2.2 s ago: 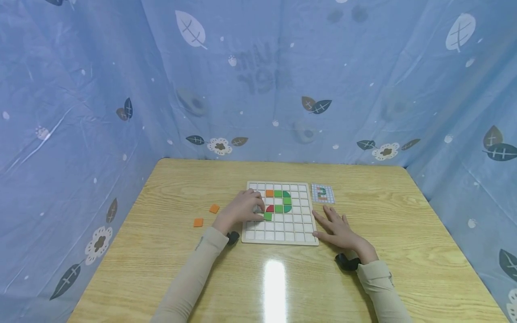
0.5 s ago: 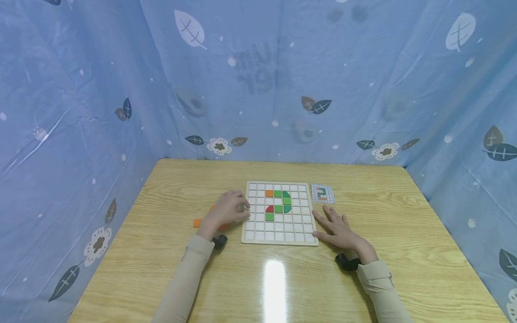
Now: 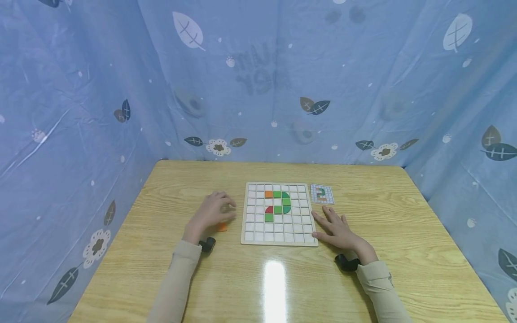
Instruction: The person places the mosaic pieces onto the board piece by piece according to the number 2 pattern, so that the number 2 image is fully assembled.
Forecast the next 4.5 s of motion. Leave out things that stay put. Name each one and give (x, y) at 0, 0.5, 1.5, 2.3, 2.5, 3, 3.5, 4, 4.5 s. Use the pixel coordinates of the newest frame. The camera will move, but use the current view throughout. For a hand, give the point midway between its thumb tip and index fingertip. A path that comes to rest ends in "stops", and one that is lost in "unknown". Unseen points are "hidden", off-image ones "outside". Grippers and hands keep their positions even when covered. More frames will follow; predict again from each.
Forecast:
orange square tile: (213, 210) (213, 210) (214, 211) (215, 210) (217, 208) (228, 209) (238, 212) (246, 214) (255, 216)
left hand: (236, 212) (224, 210) (213, 212) (214, 212) (216, 210) (227, 211) (237, 214) (245, 217) (254, 219)

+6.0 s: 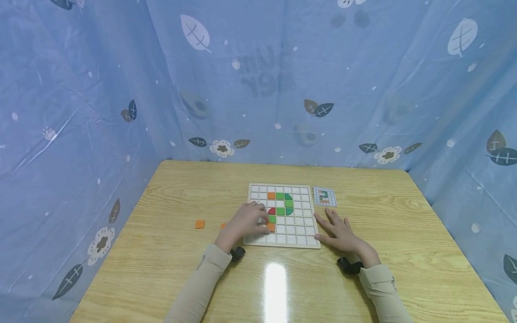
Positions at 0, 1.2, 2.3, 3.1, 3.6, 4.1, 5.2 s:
left hand: (270, 230) (270, 229) (244, 221) (225, 221) (213, 222) (204, 225) (202, 225)

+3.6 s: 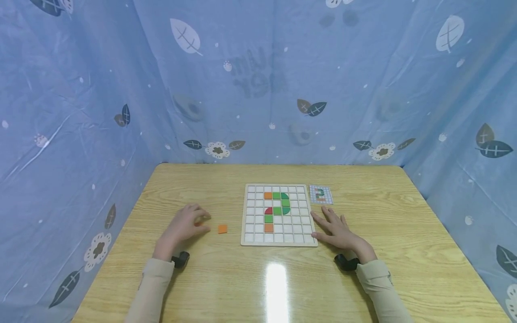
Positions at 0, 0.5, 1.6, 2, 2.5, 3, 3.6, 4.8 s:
orange square tile: (197, 224) (197, 225) (200, 225) (208, 221) (219, 219) (230, 216) (241, 217) (265, 223)
left hand: (210, 224) (201, 227) (199, 227) (208, 224) (219, 222) (230, 219) (241, 219) (265, 225)

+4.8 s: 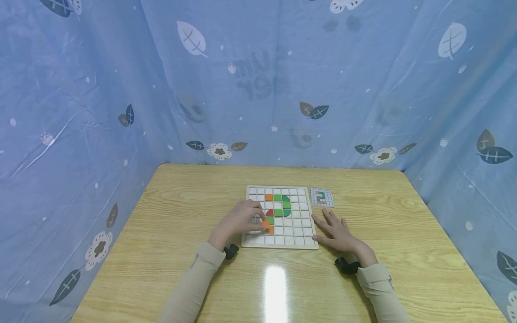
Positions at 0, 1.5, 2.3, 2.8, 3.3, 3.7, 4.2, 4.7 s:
orange square tile: (266, 224) (279, 230) stops
left hand: (266, 227) (280, 233) (276, 231) (268, 228) (256, 228) (245, 227) (235, 228) (227, 232)

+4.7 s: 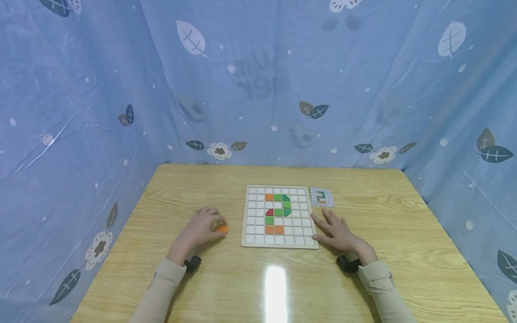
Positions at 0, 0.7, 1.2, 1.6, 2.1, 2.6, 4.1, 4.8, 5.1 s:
orange square tile: (223, 230) (223, 229) (228, 226) (232, 223) (240, 222) (252, 220) (281, 228) (289, 231) (289, 231)
left hand: (227, 232) (222, 232) (227, 229) (233, 226) (241, 225) (252, 223) (282, 231) (289, 234) (289, 234)

